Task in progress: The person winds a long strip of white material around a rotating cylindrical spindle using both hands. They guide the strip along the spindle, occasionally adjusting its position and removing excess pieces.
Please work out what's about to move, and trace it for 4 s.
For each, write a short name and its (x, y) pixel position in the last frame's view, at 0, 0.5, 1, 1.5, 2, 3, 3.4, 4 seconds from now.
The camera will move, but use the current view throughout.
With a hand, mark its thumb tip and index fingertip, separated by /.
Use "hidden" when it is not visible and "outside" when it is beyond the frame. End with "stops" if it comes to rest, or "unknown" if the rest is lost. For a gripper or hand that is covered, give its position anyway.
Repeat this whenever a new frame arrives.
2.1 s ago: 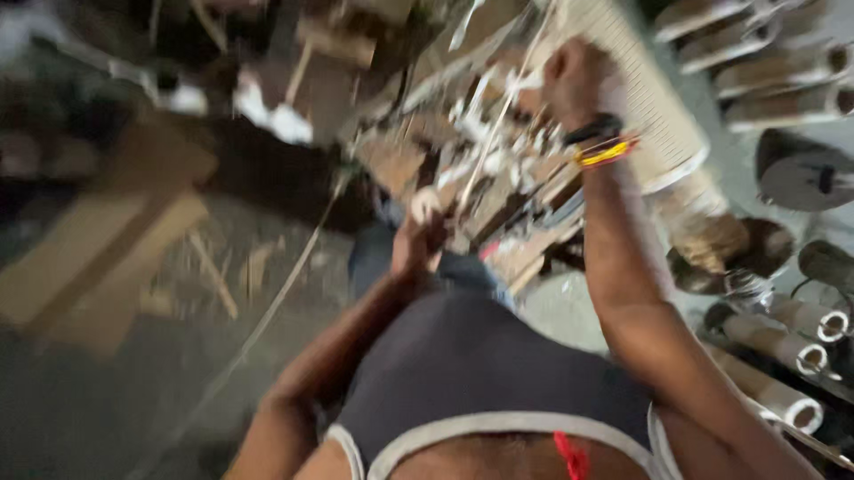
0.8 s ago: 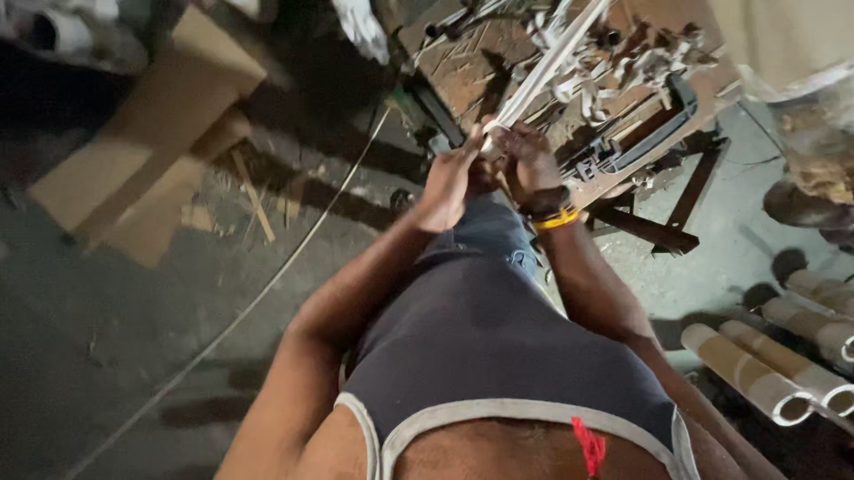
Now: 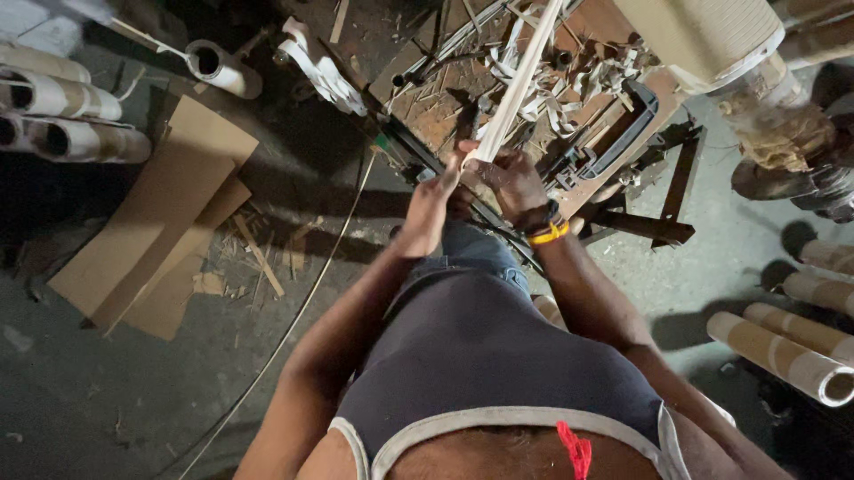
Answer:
roll of white cloth tape: (471, 160) (459, 179) (469, 175) (478, 195) (462, 191) (470, 206) (474, 182) (469, 176)
left hand: (456, 177)/(455, 159) (457, 185)/(462, 170) (460, 180)/(453, 165) (496, 194)/(468, 167) (479, 191)/(459, 191) (479, 214)/(464, 195) (484, 191)/(464, 180) (475, 180)/(460, 170)
right hand: (476, 167)/(466, 149) (483, 182)/(458, 166) (483, 169)/(474, 168) (548, 17)/(541, 19) outside (546, 61)/(548, 57) (528, 79)/(534, 62) (517, 74)/(528, 85)

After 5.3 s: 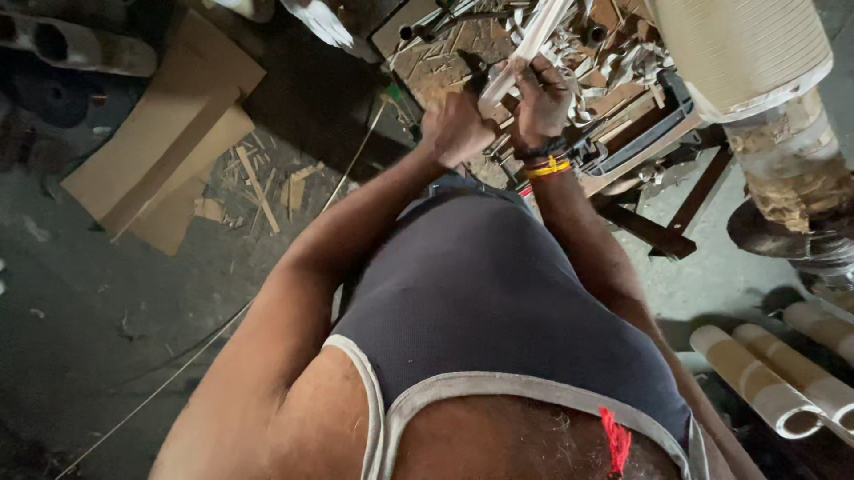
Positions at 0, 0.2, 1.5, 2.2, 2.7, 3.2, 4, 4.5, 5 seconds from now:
roll of white cloth tape: (486, 107) (496, 87) (507, 115) (536, 88) (527, 83) hidden hidden hidden hidden
left hand: (491, 120)/(477, 101) (502, 104)/(493, 78) (518, 80)/(513, 71) (573, 5)/(579, 0) outside outside outside (380, 9)/outside unknown
right hand: (518, 69)/(522, 59) (514, 73)/(515, 65) (548, 79)/(534, 83) (539, 75)/(537, 73) (537, 65)/(528, 73) (535, 64)/(524, 71) (534, 63)/(531, 64) (547, 71)/(570, 70) (550, 78)/(557, 69)

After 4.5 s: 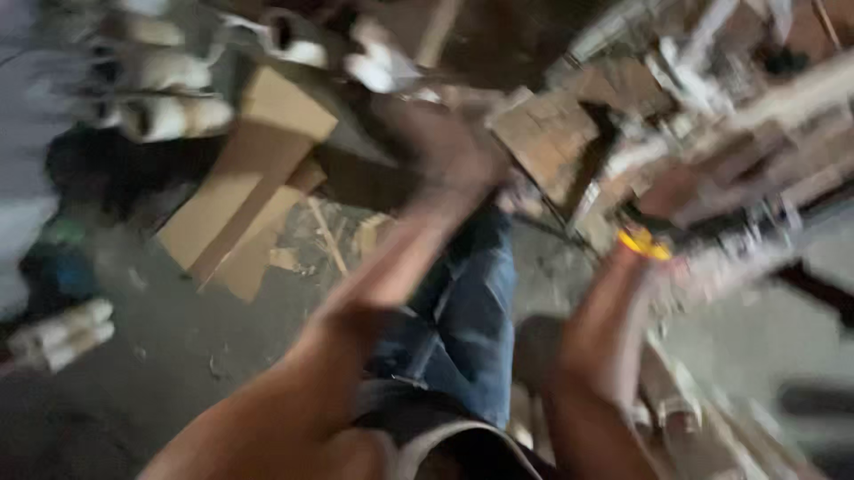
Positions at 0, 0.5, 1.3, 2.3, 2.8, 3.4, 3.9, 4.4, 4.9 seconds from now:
roll of white cloth tape: hidden hidden (810, 74) hidden outside outside outside outside outside
right hand: (742, 133)/(783, 130) (765, 152)/(766, 132) outside/(853, 52) outside (600, 181)/(617, 180) outside outside outside outside

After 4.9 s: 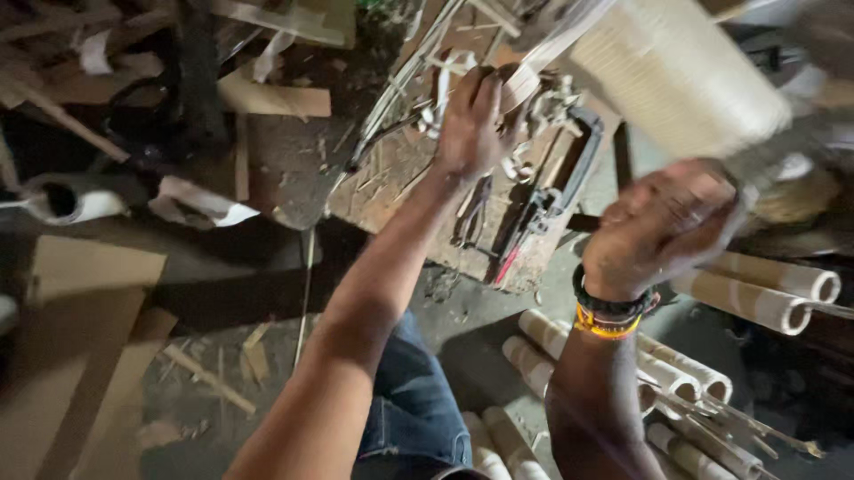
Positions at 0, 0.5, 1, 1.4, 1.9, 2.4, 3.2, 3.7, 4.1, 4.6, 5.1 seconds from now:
roll of white cloth tape: (519, 87) (500, 101) (516, 88) (529, 85) (539, 81) (533, 96) (547, 81) (522, 105) (545, 92) (526, 109) (535, 90)
ball-peen hammer: (754, 157) (600, 121) (640, 145) (778, 175) (687, 109) (599, 111) (654, 96) (716, 55) (723, 69) (798, 186) (622, 67)
left hand: (518, 106)/(499, 75) (498, 113)/(485, 79) (522, 104)/(500, 80) (532, 105)/(511, 71) (540, 103)/(518, 71) (527, 120)/(511, 83) (545, 107)/(524, 70) (518, 137)/(502, 97) (545, 123)/(524, 80) (526, 135)/(504, 94) (530, 122)/(514, 87)
right hand: (671, 159)/(651, 158) (602, 167)/(614, 152) (645, 175)/(602, 179) (695, 173)/(675, 150) (628, 113)/(615, 120) (602, 132)/(623, 120) (666, 113)/(694, 83) (666, 120)/(707, 78) (654, 128)/(699, 88) (709, 158)/(757, 118) (645, 114)/(680, 85)

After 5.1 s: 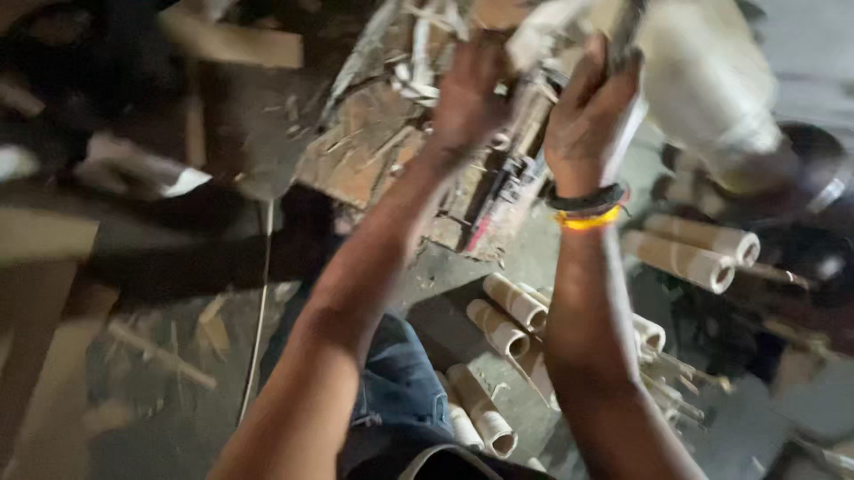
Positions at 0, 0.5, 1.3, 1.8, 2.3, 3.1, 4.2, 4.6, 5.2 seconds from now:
roll of white cloth tape: (526, 48) (507, 77) (471, 86) (507, 52) (530, 55) (532, 56) (459, 114) (470, 134) (484, 124)
ball-peen hammer: (624, 29) (718, 58) (658, 170) (585, 46) (727, 68) (609, 23) (506, 227) stops
left hand: (518, 84)/(505, 43) (511, 89)/(493, 60) (480, 95)/(457, 74) (516, 76)/(496, 36) (522, 79)/(514, 31) (534, 84)/(518, 51) (497, 127)/(474, 100) outside/(510, 26) outside
right hand: (644, 83)/(680, 53) (670, 107)/(654, 105) (642, 128)/(629, 116) (602, 98)/(599, 116) (682, 103)/(670, 105) (641, 73)/(624, 96) (482, 105)/(453, 83) (509, 106)/(490, 102) (528, 99)/(505, 100)

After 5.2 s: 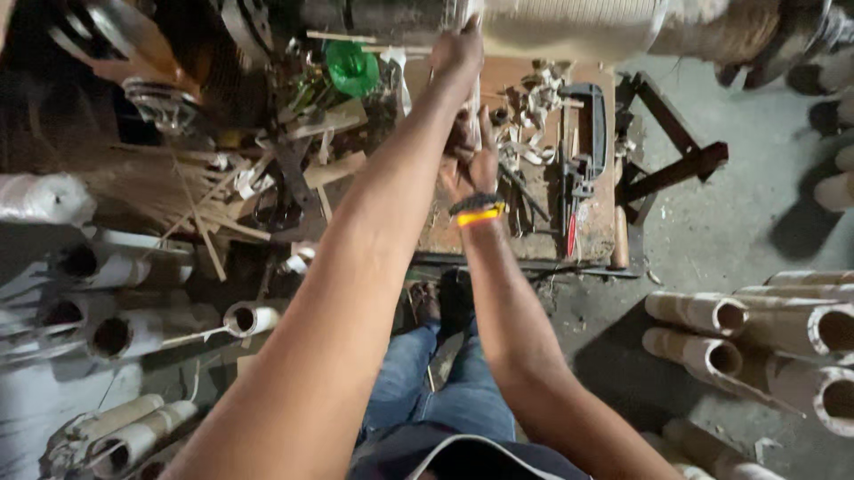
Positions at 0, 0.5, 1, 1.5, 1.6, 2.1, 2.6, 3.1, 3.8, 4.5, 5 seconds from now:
roll of white cloth tape: (470, 136) (456, 169) (450, 208) (455, 210) (454, 213) (451, 217) (456, 227) (461, 233) (465, 241) (468, 245) (471, 248)
left hand: (481, 12)/(483, 39) (474, 42)/(468, 53) (470, 79)/(467, 105) (475, 80)/(473, 97) (475, 80)/(475, 96) (478, 81)/(466, 88) (476, 90)/(471, 108) (481, 81)/(473, 99) (486, 91)/(485, 106) stops
right hand: (488, 108)/(469, 116) (472, 153)/(449, 158) (464, 193)/(446, 192) (467, 197)/(450, 199) (467, 199)/(450, 198) (466, 207)/(450, 204) (467, 212)/(450, 212) (470, 215)/(457, 222) (478, 226)/(463, 234) (477, 228)/(465, 239) (480, 231)/(468, 242)

